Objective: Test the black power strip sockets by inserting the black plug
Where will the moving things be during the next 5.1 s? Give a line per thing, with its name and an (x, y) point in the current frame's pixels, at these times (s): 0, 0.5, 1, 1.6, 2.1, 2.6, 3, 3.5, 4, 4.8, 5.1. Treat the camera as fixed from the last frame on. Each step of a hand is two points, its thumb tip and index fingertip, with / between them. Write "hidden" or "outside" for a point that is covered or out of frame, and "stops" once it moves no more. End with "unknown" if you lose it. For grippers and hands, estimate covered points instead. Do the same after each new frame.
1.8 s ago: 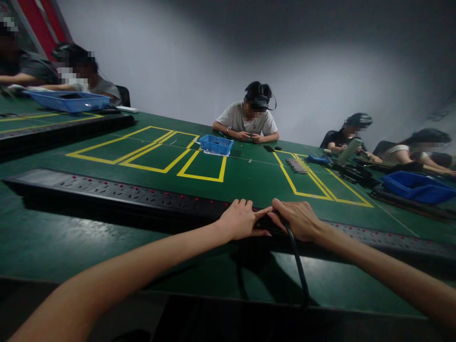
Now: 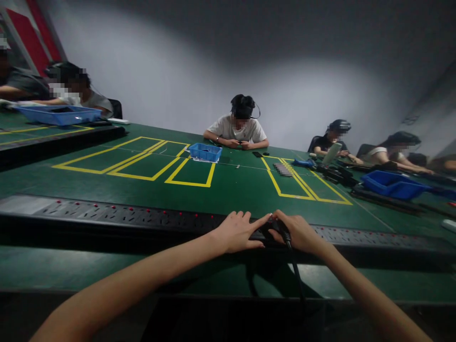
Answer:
black plug with cable: (278, 228) (276, 231) (274, 230) (273, 231) (276, 229) (311, 211) (292, 221) (256, 222) (261, 230) (261, 225) (262, 226)
left hand: (265, 245)/(271, 214) (266, 244)/(270, 218) (266, 241)/(267, 216) (265, 241)/(269, 216) (265, 240)/(268, 219) (266, 240)/(268, 218) (263, 242)/(260, 210) (251, 241)/(251, 210) (251, 241)/(258, 213) (251, 241)/(254, 213) (248, 244)/(255, 212)
right hand: (273, 230)/(273, 223) (273, 227)/(272, 223) (276, 225)/(272, 222) (276, 225)/(271, 220) (273, 225)/(273, 215) (309, 203)/(305, 202) (285, 221)/(288, 213) (258, 214)/(261, 215) (258, 227)/(263, 226) (256, 225)/(254, 222) (257, 226)/(256, 222)

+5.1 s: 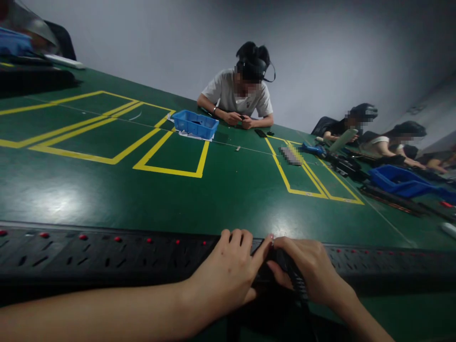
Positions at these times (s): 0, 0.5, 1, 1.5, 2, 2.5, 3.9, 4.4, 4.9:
left hand: (259, 285)/(271, 235) (260, 287)/(275, 235) (262, 286)/(275, 235) (261, 287)/(275, 235) (266, 286)/(274, 237) (265, 284)/(273, 237) (265, 285)/(269, 242) stops
right hand: (275, 260)/(272, 252) (276, 261)/(271, 251) (276, 261)/(273, 253) (277, 263)/(274, 250) (275, 263)/(275, 249) (276, 263)/(276, 249) (279, 266)/(273, 258) stops

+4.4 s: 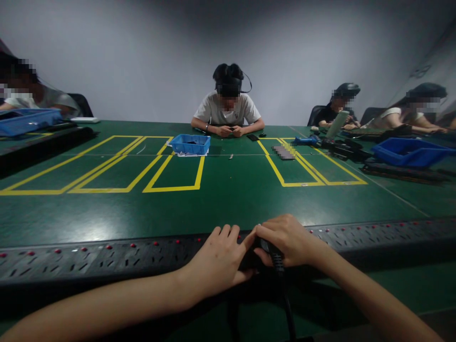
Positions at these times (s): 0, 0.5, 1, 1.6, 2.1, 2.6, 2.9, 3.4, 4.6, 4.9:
black plug with cable: (266, 248) (268, 248) (268, 248) (268, 248) (268, 248) (277, 244) (284, 221) (259, 241) (248, 252) (245, 250)
left hand: (253, 266)/(254, 232) (253, 267)/(255, 230) (255, 267)/(255, 230) (254, 269)/(256, 228) (255, 267)/(257, 229) (254, 267)/(260, 228) (257, 271)/(261, 227) (238, 272)/(239, 224) (240, 275)/(237, 231) (239, 272)/(233, 238)
right hand: (263, 249)/(257, 242) (261, 249)/(257, 242) (261, 248)/(258, 242) (261, 248)/(259, 241) (261, 248)/(258, 241) (267, 243)/(266, 234) (270, 216)/(277, 210) (248, 243)/(250, 229) (240, 259)/(245, 239) (242, 254)/(237, 241)

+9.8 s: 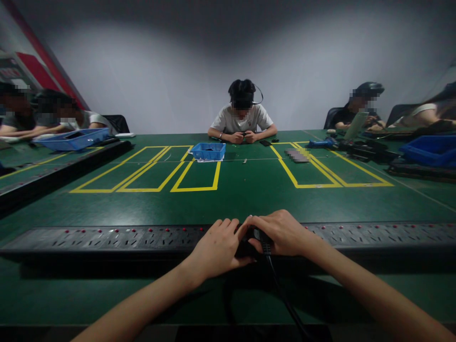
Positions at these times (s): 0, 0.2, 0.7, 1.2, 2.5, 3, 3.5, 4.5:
black plug with cable: (261, 238) (262, 238) (261, 238) (262, 237) (262, 237) (261, 237) (327, 180) (241, 240)
left hand: (253, 257)/(249, 225) (253, 257)/(251, 222) (253, 256)/(250, 221) (253, 257)/(250, 222) (254, 258)/(248, 225) (253, 258)/(251, 221) (252, 266)/(242, 207) (231, 258)/(227, 214)
right hand: (255, 239)/(249, 227) (255, 239)/(249, 226) (255, 238)/(249, 227) (255, 238)/(248, 226) (255, 239)/(249, 226) (253, 238)/(249, 228) (289, 189)/(276, 183) (234, 240)/(236, 228)

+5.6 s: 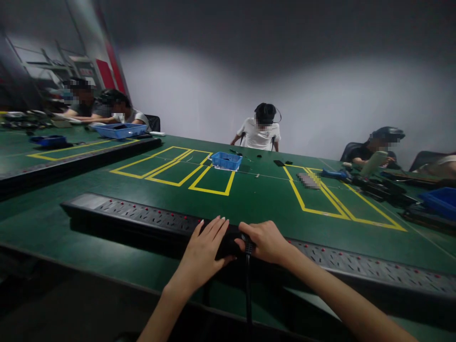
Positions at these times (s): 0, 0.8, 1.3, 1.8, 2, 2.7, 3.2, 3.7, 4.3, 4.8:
black plug with cable: (247, 240) (244, 239) (245, 238) (248, 239) (268, 247) (286, 250) stops
left hand: (230, 251)/(232, 221) (238, 250)/(235, 224) (239, 256)/(234, 233) (244, 258)/(236, 233) (266, 266)/(253, 238) (269, 265)/(272, 228) (265, 265)/(273, 230) stops
right hand: (240, 239)/(243, 234) (238, 240)/(244, 234) (237, 242)/(243, 232) (245, 238)/(247, 237) (265, 242)/(268, 244) (284, 250)/(287, 243) (280, 249)/(285, 247) (286, 246)/(285, 246) stops

